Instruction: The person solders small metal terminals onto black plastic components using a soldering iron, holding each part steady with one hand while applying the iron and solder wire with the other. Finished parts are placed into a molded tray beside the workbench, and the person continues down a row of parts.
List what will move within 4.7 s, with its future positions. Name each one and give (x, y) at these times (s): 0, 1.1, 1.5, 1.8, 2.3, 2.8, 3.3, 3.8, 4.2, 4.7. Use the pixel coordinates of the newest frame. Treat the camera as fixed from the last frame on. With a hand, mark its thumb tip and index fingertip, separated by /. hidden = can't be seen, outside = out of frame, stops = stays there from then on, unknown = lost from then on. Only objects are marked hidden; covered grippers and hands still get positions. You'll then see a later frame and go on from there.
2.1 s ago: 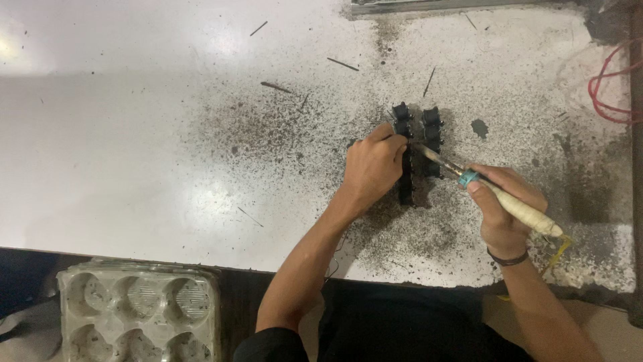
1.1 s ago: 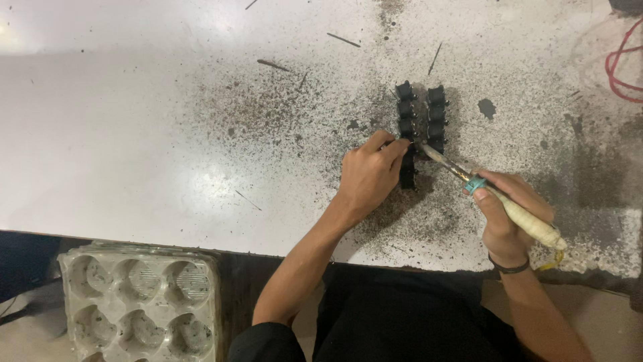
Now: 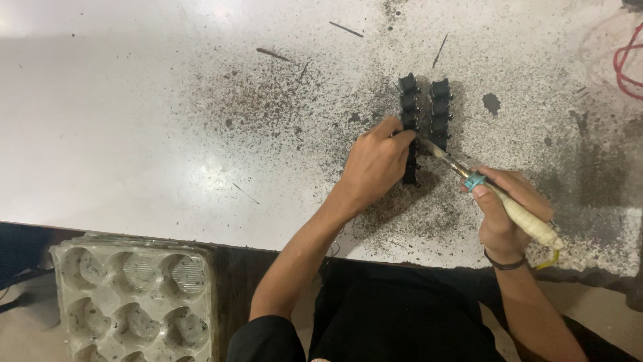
cream soldering iron with teal collar: (488, 191) (482, 194) (502, 214) (490, 212) (490, 211) (492, 209) (489, 209) (490, 209) (484, 211) (515, 230)
thin solder wire: (413, 135) (414, 128) (413, 155) (412, 156) (413, 156) (412, 155) (412, 155) (412, 152) (414, 158) (402, 163)
left hand: (403, 143)/(409, 136) (407, 139)/(408, 134) (402, 159)/(409, 150) (401, 162)/(409, 154) (400, 165)/(409, 158) (398, 159)/(408, 155) (400, 158)/(407, 155) (406, 158)/(410, 153) (403, 154)/(406, 156) (390, 170)/(396, 163)
right hand: (480, 185)/(479, 173) (472, 188)/(476, 173) (501, 211)/(497, 197) (486, 207)/(484, 194) (487, 205)/(483, 193) (492, 207)/(484, 196) (486, 205)/(481, 193) (488, 207)/(488, 195) (478, 209)/(479, 192) (514, 224)/(508, 213)

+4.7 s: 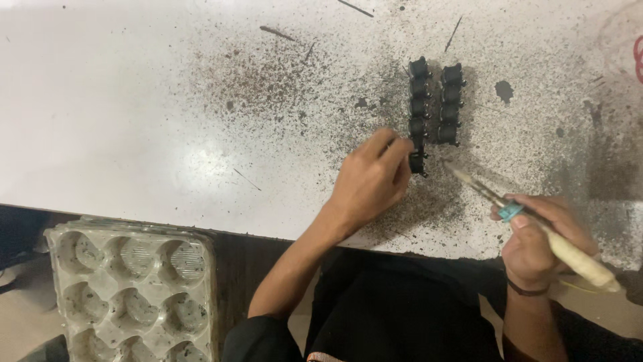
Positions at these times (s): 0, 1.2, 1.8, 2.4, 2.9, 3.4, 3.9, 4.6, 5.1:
cream soldering iron with teal collar: (527, 222) (506, 218) (504, 219) (496, 225) (536, 221) (503, 235) (494, 230) stops
thin solder wire: (413, 150) (421, 161) (417, 161) (419, 162) (417, 159) (414, 165) stops
left hand: (400, 157)/(407, 150) (410, 167)/(417, 158) (412, 168)/(415, 160) (411, 165)/(414, 161) (413, 167)/(412, 161) (408, 176)/(410, 165) (413, 175)/(416, 165) (410, 169)/(413, 154) (412, 171)/(413, 161)
right hand: (526, 215)/(521, 204) (502, 214)/(496, 203) (500, 218)/(497, 203) (494, 218)/(493, 205) (524, 223)/(525, 212) (494, 232)/(504, 217) (480, 225)/(487, 211) (481, 223)/(489, 210) (486, 220)/(490, 206)

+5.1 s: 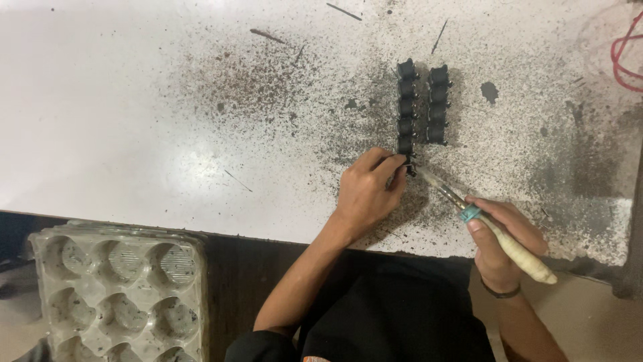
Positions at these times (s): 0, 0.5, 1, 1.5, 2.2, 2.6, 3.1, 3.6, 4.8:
cream soldering iron with teal collar: (483, 222) (596, 265) outside outside hidden hidden hidden hidden hidden
plain cream soldering iron: hidden hidden outside outside (521, 221) (484, 205) (476, 211) (472, 212) (486, 212)
thin solder wire: (406, 164) (405, 162) (446, 243) (495, 284) (531, 248) (479, 219) (410, 151) (409, 155) (408, 149)
left hand: (400, 169)/(401, 159) (402, 166)/(402, 157) (441, 246)/(446, 241) (486, 280)/(496, 279) (545, 252)/(547, 253) (465, 220)/(479, 211) (406, 163)/(409, 152) (405, 169)/(410, 154) (408, 164)/(410, 154)
right hand: (473, 217)/(476, 203) (593, 259)/(600, 237) outside outside (496, 280)/(514, 271) (510, 224)/(497, 194) (477, 224)/(481, 204) (474, 221)/(476, 201) (493, 225)/(490, 202)

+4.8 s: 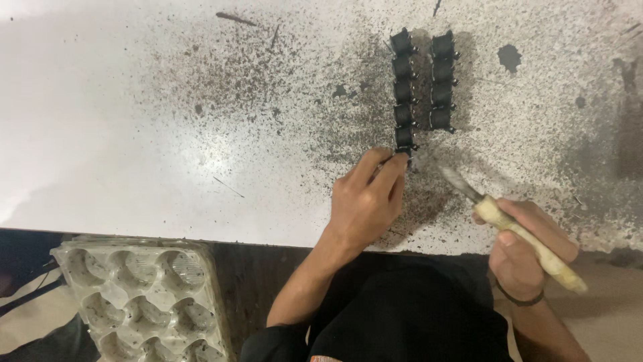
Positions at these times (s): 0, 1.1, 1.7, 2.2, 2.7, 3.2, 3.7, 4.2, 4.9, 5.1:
plain cream soldering iron: (499, 218) (485, 224) (494, 228) (521, 232) (518, 228) (494, 226) (486, 228) (539, 224) (542, 206) (492, 210)
thin solder wire: (402, 151) (409, 152) (407, 162) (354, 206) (381, 166) (411, 163) (408, 161) (403, 156) (426, 215) (440, 225)
left hand: (402, 169)/(403, 158) (402, 175)/(409, 157) (398, 173)/(402, 160) (353, 202)/(354, 198) (372, 170)/(387, 161) (402, 169)/(405, 158) (401, 171)/(406, 162) (387, 173)/(389, 159) (408, 222)/(403, 203) (417, 230)/(417, 211)
right hand: (508, 232)/(505, 205) (482, 234)/(483, 207) (496, 241)/(501, 210) (530, 242)/(522, 212) (529, 238)/(517, 214) (492, 236)/(494, 209) (479, 238)/(481, 211) (542, 236)/(542, 211) (490, 225)/(517, 215) (444, 232)/(469, 221)

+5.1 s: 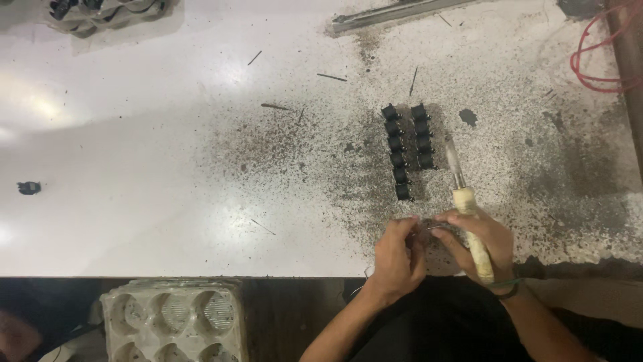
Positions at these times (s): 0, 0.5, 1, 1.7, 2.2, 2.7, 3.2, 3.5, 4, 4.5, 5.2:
plain cream soldering iron: (466, 209) (466, 198) (497, 178) (559, 175) (525, 208) (501, 198) (480, 200) (476, 202) stops
thin solder wire: (432, 227) (427, 226) (398, 247) (382, 251) (422, 266) (398, 181) (401, 162) stops
left hand: (416, 237)/(413, 218) (413, 243)/(417, 233) (376, 268)/(378, 272) (280, 307)/(274, 318) (369, 304)/(366, 285) (381, 191)/(389, 184) (396, 174)/(398, 165) stops
right hand: (437, 234)/(450, 217) (441, 225)/(449, 210) (465, 200)/(482, 187) (505, 193)/(536, 185) (486, 234)/(507, 224) (538, 230)/(504, 181) (486, 201)/(477, 189) (479, 203)/(473, 191) (471, 202)/(468, 187) (479, 202)/(474, 188) (471, 202)/(466, 187)

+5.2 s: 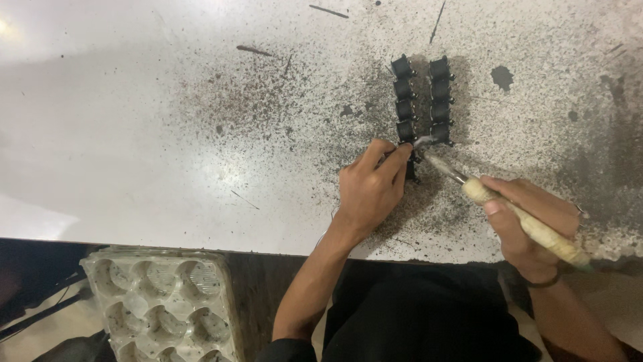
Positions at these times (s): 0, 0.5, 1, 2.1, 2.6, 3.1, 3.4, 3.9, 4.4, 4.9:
plain cream soldering iron: (492, 201) (553, 195) (545, 186) (572, 188) (584, 182) (569, 181) (514, 177) (513, 169) (487, 176) (484, 177)
thin solder wire: (411, 147) (404, 150) (472, 203) (443, 218) (444, 224) (442, 232) (471, 199) (399, 121) stops
left hand: (405, 156)/(408, 148) (399, 154)/(398, 148) (453, 214)/(464, 188) outside unknown
right hand: (493, 200)/(489, 179) (570, 198)/(556, 176) (491, 219)/(519, 199) (513, 196)/(543, 195) (514, 192)/(554, 192) (510, 207)/(540, 197) (498, 218)/(496, 199) (526, 184)/(514, 160) (485, 181)/(491, 161) (473, 186)/(483, 165)

